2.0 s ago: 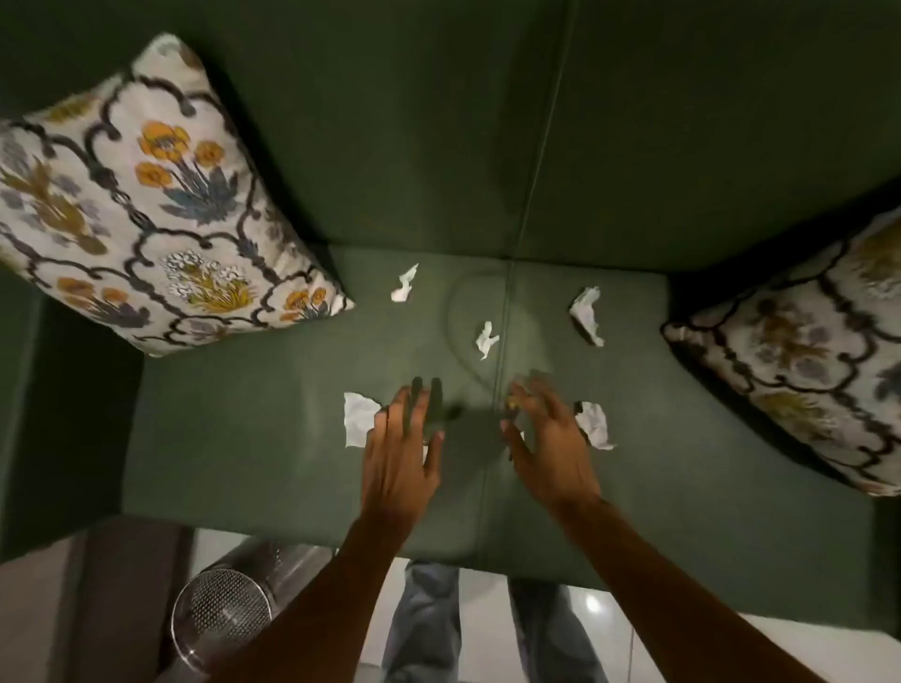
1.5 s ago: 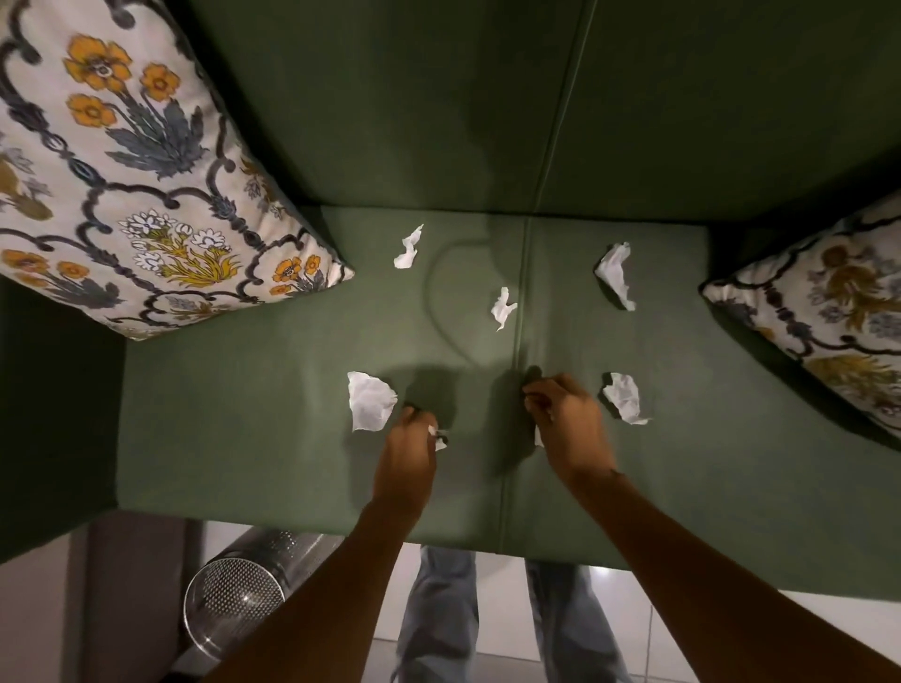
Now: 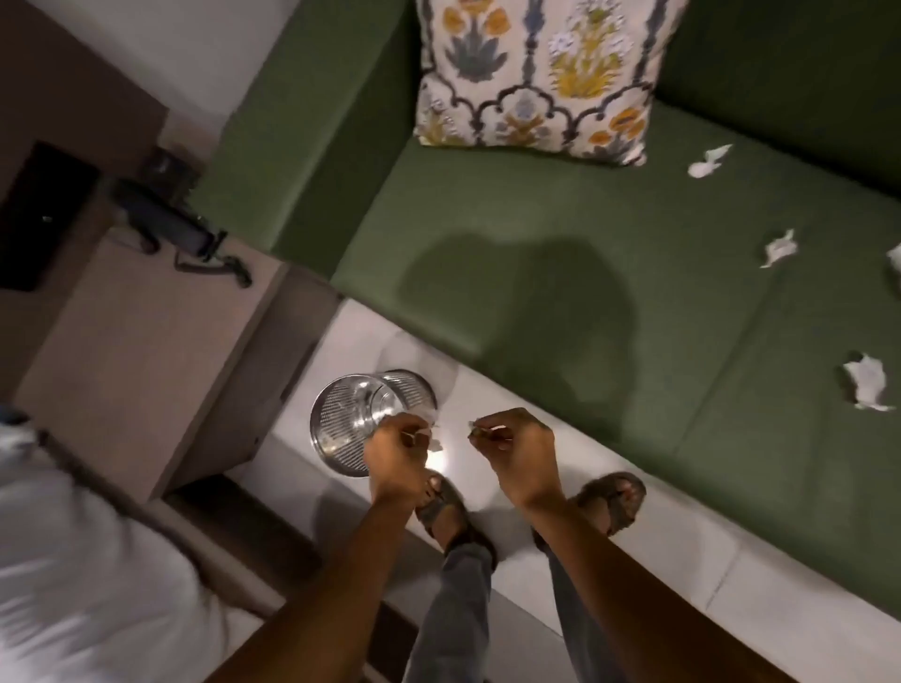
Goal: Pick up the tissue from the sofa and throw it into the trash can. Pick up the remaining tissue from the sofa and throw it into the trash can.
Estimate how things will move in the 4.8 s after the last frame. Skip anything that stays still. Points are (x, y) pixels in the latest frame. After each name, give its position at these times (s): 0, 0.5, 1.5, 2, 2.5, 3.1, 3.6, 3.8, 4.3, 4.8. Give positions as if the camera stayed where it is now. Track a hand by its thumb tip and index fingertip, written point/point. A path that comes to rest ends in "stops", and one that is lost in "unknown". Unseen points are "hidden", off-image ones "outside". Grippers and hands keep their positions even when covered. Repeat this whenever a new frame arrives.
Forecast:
crumpled white tissue: (421, 434) (322, 420) hidden hidden hidden hidden hidden hidden hidden hidden
small crumpled white tissue: (479, 428) (360, 422) hidden hidden hidden hidden hidden hidden hidden hidden
twisted white tissue: (708, 162) (708, 162) (708, 162) (708, 162) (708, 162) (720, 151) (697, 224) (690, 250) (613, 360) (399, 402)
small twisted white tissue: (779, 249) (779, 249) (779, 249) (779, 249) (779, 249) (734, 183) (709, 219) (703, 244) (619, 358) (397, 402)
long crumpled white tissue: (894, 259) (894, 259) (894, 259) (894, 259) (894, 259) outside (847, 278) (800, 285) (663, 344) (445, 394)
crumpled white tissue: (867, 382) (867, 382) (867, 382) (867, 382) (848, 377) (873, 271) (832, 291) (797, 298) (665, 361) (447, 410)
left hand: (420, 436)/(429, 429) (333, 442)/(329, 427) (493, 366)/(467, 338) (753, 323)/(731, 284) (739, 267)/(820, 229) (738, 182)/(740, 179) (700, 221)/(715, 217) (697, 248)/(716, 226) (610, 357)/(626, 351) (394, 412)/(403, 404)
right hand: (472, 436)/(477, 427) (353, 458)/(361, 424) (513, 400)/(527, 351) (797, 391)/(829, 358) (837, 396)/(858, 374) (873, 264)/(887, 266) (855, 277)/(853, 272) (823, 285)/(827, 271) (681, 340)/(675, 340) (444, 391)/(445, 394)

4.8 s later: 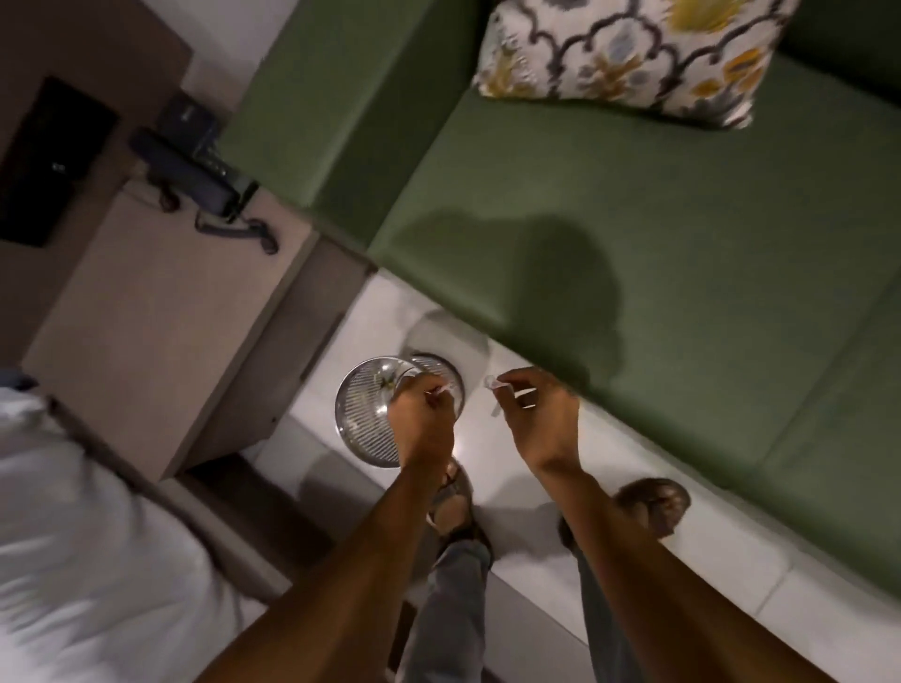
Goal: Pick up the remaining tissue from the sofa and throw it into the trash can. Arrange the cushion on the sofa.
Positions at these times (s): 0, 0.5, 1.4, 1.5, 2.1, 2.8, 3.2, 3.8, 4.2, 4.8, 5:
floral patterned cushion: (633, 49) (633, 49) (633, 49) (633, 49) (633, 49) outside outside (662, 18) stops
left hand: (437, 401)/(448, 392) (356, 426)/(361, 414) (399, 361)/(388, 345) (422, 343)/(402, 321) (672, 107)/(585, 94) outside outside (758, 58)/(656, 123) outside outside outside
right hand: (498, 381)/(498, 384) (395, 433)/(384, 407) (451, 389)/(448, 348) (475, 377)/(484, 337) (743, 193)/(799, 144) outside outside outside outside outside outside

